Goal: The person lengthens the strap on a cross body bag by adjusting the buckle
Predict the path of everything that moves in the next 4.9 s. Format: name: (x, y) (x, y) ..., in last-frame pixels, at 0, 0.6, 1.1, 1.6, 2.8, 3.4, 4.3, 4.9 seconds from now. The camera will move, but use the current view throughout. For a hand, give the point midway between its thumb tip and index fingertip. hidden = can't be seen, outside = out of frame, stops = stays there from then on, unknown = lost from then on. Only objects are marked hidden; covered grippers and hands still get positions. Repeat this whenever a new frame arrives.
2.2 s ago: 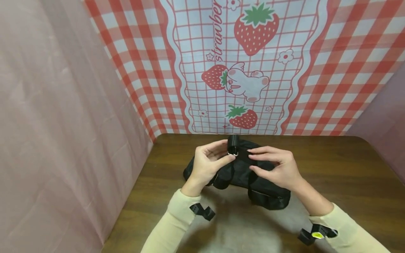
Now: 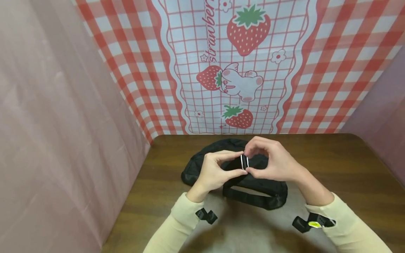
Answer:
left hand: (248, 161) (243, 158) (240, 155) (238, 156) (224, 145) (225, 145) (233, 147) (235, 149)
right hand: (249, 163) (243, 157) (243, 149) (243, 144) (237, 160) (239, 160) (242, 164) (238, 164)

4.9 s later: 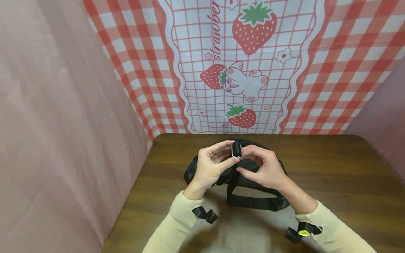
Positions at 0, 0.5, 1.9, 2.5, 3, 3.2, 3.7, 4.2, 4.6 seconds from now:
left hand: (240, 149) (238, 151) (243, 160) (245, 161) (247, 162) (248, 162) (248, 157) (244, 154) (244, 153)
right hand: (242, 164) (247, 160) (245, 160) (247, 161) (249, 162) (250, 162) (254, 155) (247, 152) (246, 148)

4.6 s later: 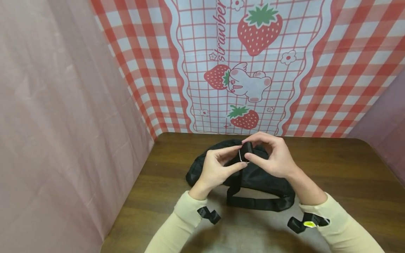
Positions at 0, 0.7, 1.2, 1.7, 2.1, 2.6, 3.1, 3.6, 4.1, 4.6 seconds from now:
left hand: (247, 154) (247, 155) (245, 153) (236, 148) (238, 149) (239, 149) (237, 149) (233, 150) (233, 149) (230, 147)
right hand: (249, 149) (250, 143) (249, 145) (242, 162) (239, 163) (241, 158) (245, 157) (247, 157) (250, 158) (252, 160)

